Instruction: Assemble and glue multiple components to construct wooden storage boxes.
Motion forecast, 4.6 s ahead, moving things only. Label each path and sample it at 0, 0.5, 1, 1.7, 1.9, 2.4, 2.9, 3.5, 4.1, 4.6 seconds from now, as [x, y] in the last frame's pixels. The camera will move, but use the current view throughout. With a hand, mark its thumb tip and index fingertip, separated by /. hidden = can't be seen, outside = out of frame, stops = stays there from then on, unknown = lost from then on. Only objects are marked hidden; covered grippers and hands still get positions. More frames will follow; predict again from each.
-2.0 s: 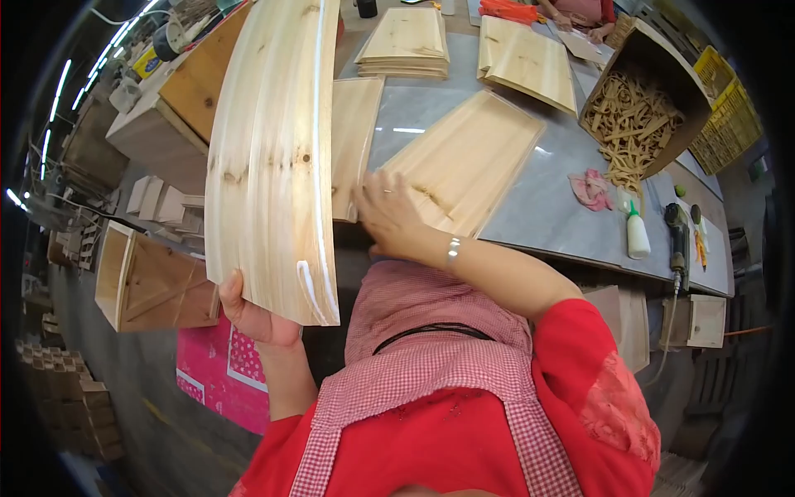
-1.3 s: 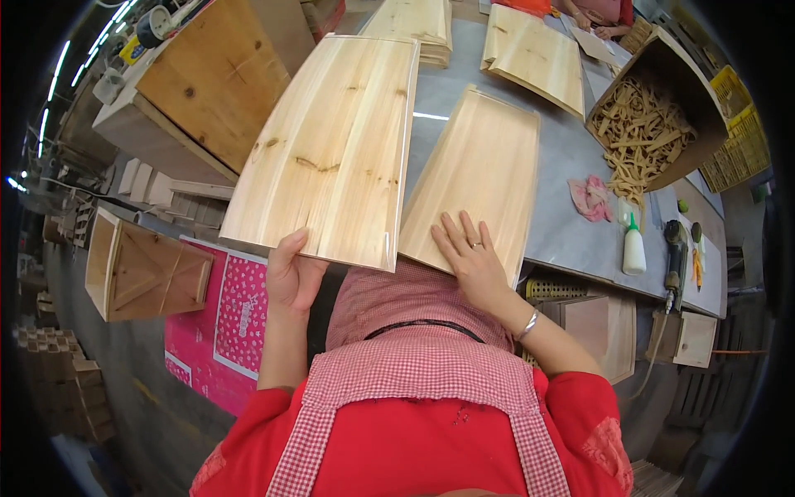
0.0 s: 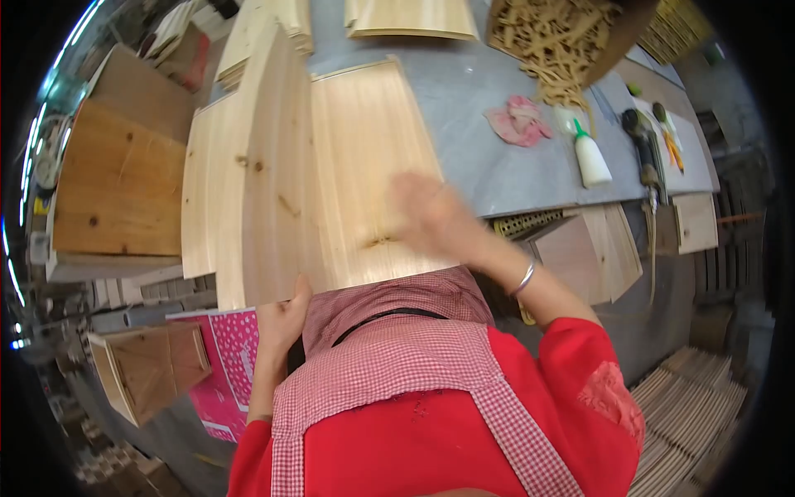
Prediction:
knotty wooden side panel: [271, 174] [262, 167] [256, 166] [298, 164] [297, 171] [296, 182] [298, 186] [305, 177] [286, 172] [278, 167]
square plywood base: hidden hidden [565, 249] [362, 42] [335, 48] [338, 46] stops
knotty wooden side panel: [410, 15] [410, 15] [410, 15] [410, 15] [410, 15] [410, 15] [410, 15] [410, 15] [410, 15] outside
left hand: [300, 278]/[294, 263] [289, 268]/[278, 252] [289, 267]/[283, 251] [305, 271]/[298, 256] [305, 277]/[298, 262] [306, 282]/[302, 271] [310, 286]/[305, 275] [321, 285]/[312, 279] [320, 286]/[302, 260] [269, 315]/[233, 285]
right hand: [402, 227]/[394, 197] [539, 150]/[552, 145] [553, 280]/[557, 268] [411, 24]/[404, 21] [367, 25]/[362, 22] [360, 22]/[354, 18] [346, 26]/[352, 11] [345, 30]/[351, 20] [397, 9]/[410, 15] outside

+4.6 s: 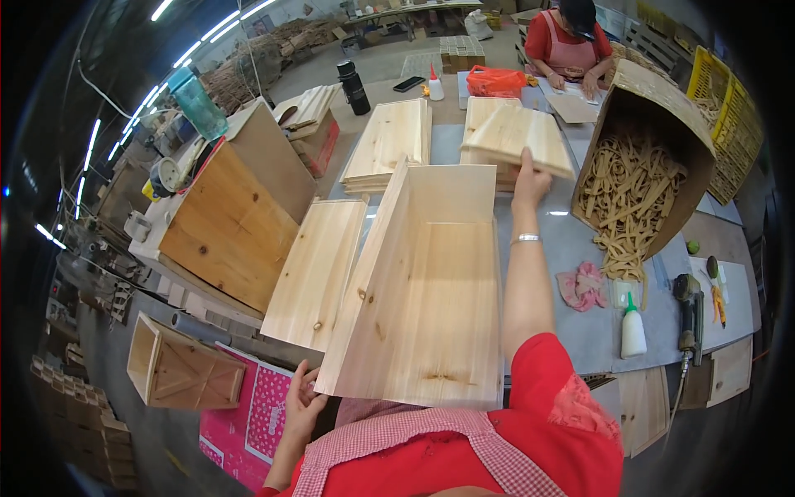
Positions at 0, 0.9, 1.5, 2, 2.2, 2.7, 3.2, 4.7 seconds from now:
knotty wooden side panel: [373, 280] [405, 277] [428, 278] [441, 284] [437, 291] [421, 282] [421, 282] [422, 273]
framed wooden panel: [313, 271] [313, 271] [313, 271] [313, 271] [313, 271] [313, 271] [323, 271] [445, 274]
square plywood base: [451, 194] [456, 194] [470, 187] [470, 189] [468, 190] [444, 205] [444, 205] hidden
knotty wooden side panel: [519, 137] [584, 295] [532, 302] [525, 298] [523, 298] [544, 280] [536, 288] [491, 412]
left hand: [326, 396]/[305, 361] [431, 150]/[427, 138] [436, 162]/[435, 161] [426, 174]/[430, 172] [432, 169]/[430, 171] [307, 233]/[298, 228] [295, 305]/[301, 303] [365, 390]/[351, 341]
right hand: [525, 148]/[525, 152] [581, 382]/[615, 364] [532, 388]/[550, 367] [526, 396]/[544, 374] [520, 398]/[540, 374] [555, 411]/[570, 385] [617, 350]/[623, 321] [519, 376]/[486, 339]

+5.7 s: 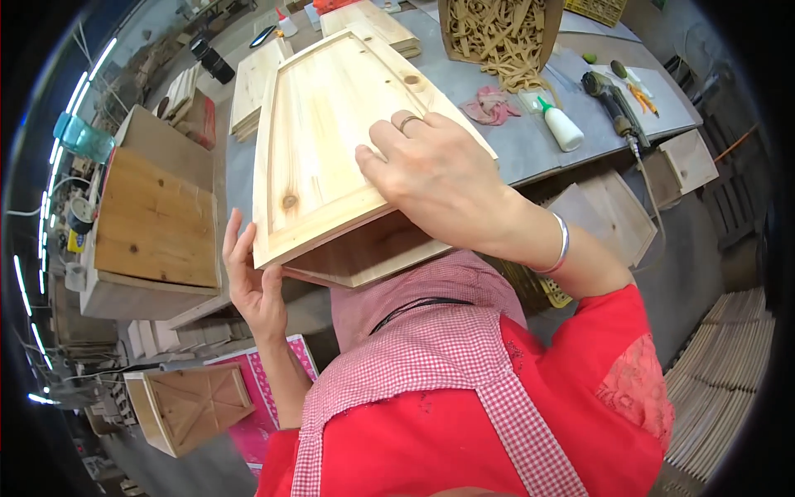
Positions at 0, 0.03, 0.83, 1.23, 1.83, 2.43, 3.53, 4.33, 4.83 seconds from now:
knotty wooden side panel: [298, 272] [296, 272] [331, 278] [317, 279] hidden hidden [331, 269] [309, 274] [309, 274]
tapered pale wooden panel: [373, 252] [373, 252] [373, 252] [373, 252] [373, 252] [373, 252] [392, 248] [346, 271] [346, 271]
framed wooden panel: [348, 137] [348, 136] [347, 131] [353, 140] [350, 153] [356, 142] [346, 129] [352, 145] [352, 145]
knotty wooden side panel: hidden hidden [464, 213] [466, 195] hidden hidden [476, 205] stops
tan rubber band: hidden hidden hidden hidden hidden [480, 21] hidden [343, 345] [403, 275]
left hand: [279, 255]/[251, 222] [277, 256]/[250, 222] [290, 268]/[266, 227] [268, 265]/[257, 225] [264, 286]/[255, 263] [272, 279]/[262, 254] [287, 162]/[270, 139] [298, 388]/[286, 388] [315, 316]/[310, 312]
right hand: [396, 174]/[383, 153] [396, 174]/[384, 155] [484, 179]/[480, 133] [484, 171]/[477, 130] [492, 69]/[500, 63] [462, 14]/[461, 8] [431, 71]/[419, 61] [439, 296]/[445, 289] [530, 197]/[535, 198]

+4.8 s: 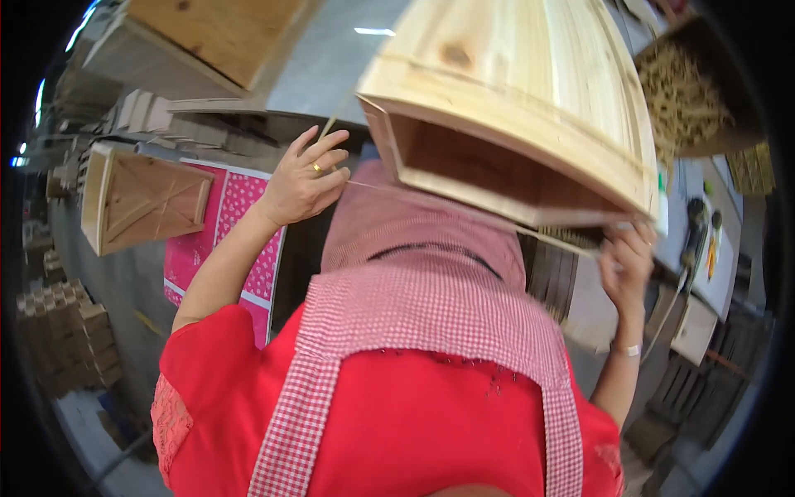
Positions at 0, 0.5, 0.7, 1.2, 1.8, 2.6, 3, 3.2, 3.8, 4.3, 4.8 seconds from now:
knotty wooden side panel: [383, 139] [383, 139] [383, 139] [383, 139] [383, 139] [390, 41] [378, 47] [386, 43] [395, 135] stops
framed wooden panel: [522, 68] [522, 68] [522, 68] [518, 36] [459, 21] outside [473, 2] [519, 32] [535, 57] stops
tan rubber band: [466, 211] [508, 90] [512, 102] [520, 67] [541, 49] [545, 21] stops
pink rag: [639, 145] [639, 145] [639, 145] hidden hidden hidden hidden hidden [619, 137] hidden [626, 167]
left hand: [340, 182]/[339, 175] [369, 164]/[374, 148] [368, 181]/[376, 172] [625, 217]/[651, 192] [417, 129]/[365, 42] [425, 114]/[358, 22] [420, 112]/[338, 25] [423, 107]/[339, 22] outside unknown
right hand: [611, 247]/[614, 251] [589, 179]/[602, 161] [607, 177]/[622, 163] [644, 88]/[646, 95] [618, 50]/[612, 32] [443, 132]/[422, 49] [427, 164]/[396, 93] [508, 169]/[467, 42] [623, 135]/[628, 128] unknown

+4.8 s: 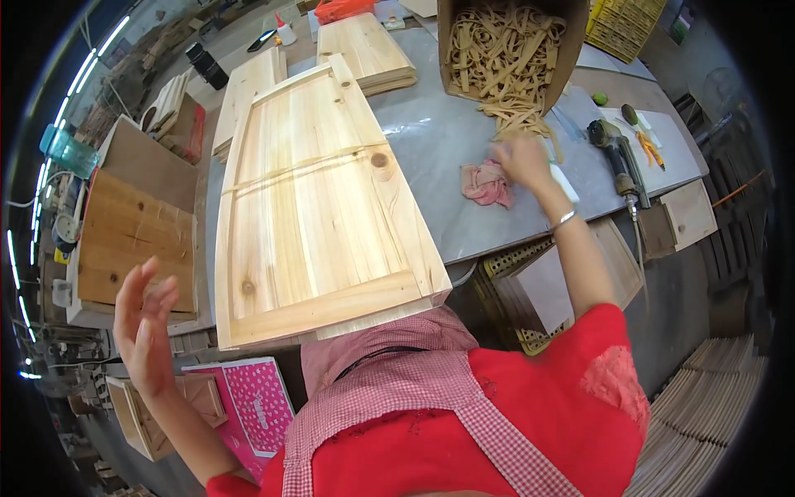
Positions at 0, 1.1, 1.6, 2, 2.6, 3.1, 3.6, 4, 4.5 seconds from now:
knotty wooden side panel: [263, 343] [263, 343] [263, 343] [263, 343] [263, 343] [263, 343] [263, 343] [281, 340] hidden
framed wooden panel: [320, 205] [320, 205] [320, 205] [320, 205] [320, 205] [320, 205] [320, 205] [324, 191] [213, 195]
tan rubber band: [304, 168] [304, 168] [304, 168] [304, 168] [304, 168] [304, 168] [304, 168] [321, 158] [240, 169]
tan rubber band: hidden hidden [352, 92] [318, 378] [375, 322] [370, 211] [363, 264] [369, 255] [284, 304]
left hand: [151, 330]/[141, 264] [170, 337]/[164, 316] [222, 314]/[122, 260] [253, 454]/[252, 454] [273, 352]/[272, 350] [301, 338]/[307, 322] [216, 185]/[240, 187] [268, 137]/[264, 155] [131, 86]/[146, 105]
right hand: [496, 151]/[502, 146] [501, 77]/[508, 79] [336, 100]/[321, 96] [332, 384]/[317, 387] [499, 280]/[501, 284] [477, 278]/[476, 271] [433, 105]/[434, 107] [353, 94]/[375, 104] outside

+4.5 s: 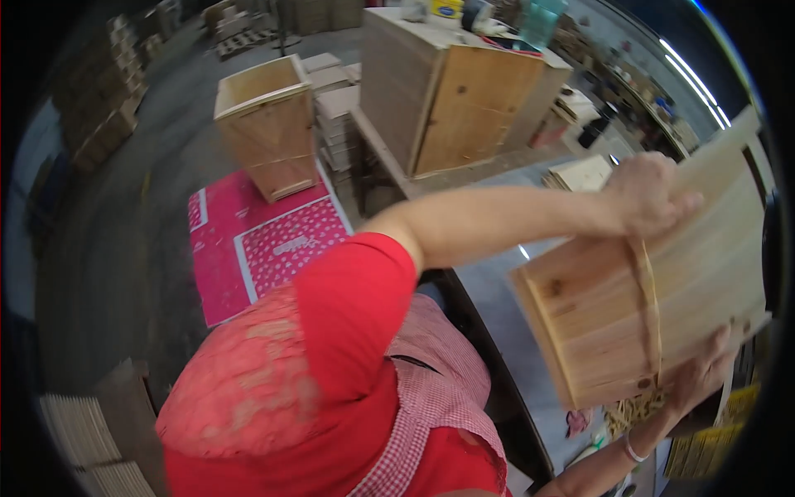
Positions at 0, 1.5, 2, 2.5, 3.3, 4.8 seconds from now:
framed wooden panel: [646, 298] [687, 361] [683, 355] [693, 324] [617, 297] [640, 274]
tan rubber band: [648, 304] [600, 287] [607, 293] [604, 271] [591, 217] hidden
tan rubber band: [549, 335] [637, 360] [630, 352] [642, 321] [578, 310] [580, 304]
left hand: [694, 206]/[662, 185] [718, 319]/[723, 299] [713, 303]/[710, 305] [736, 309]/[751, 287] [636, 154]/[641, 146] [650, 188]/[658, 172]
right hand: [724, 331]/[725, 323] [601, 313]/[583, 313] [651, 306]/[635, 309] [722, 313]/[733, 309] [743, 322]/[737, 317] [724, 327]/[716, 327]

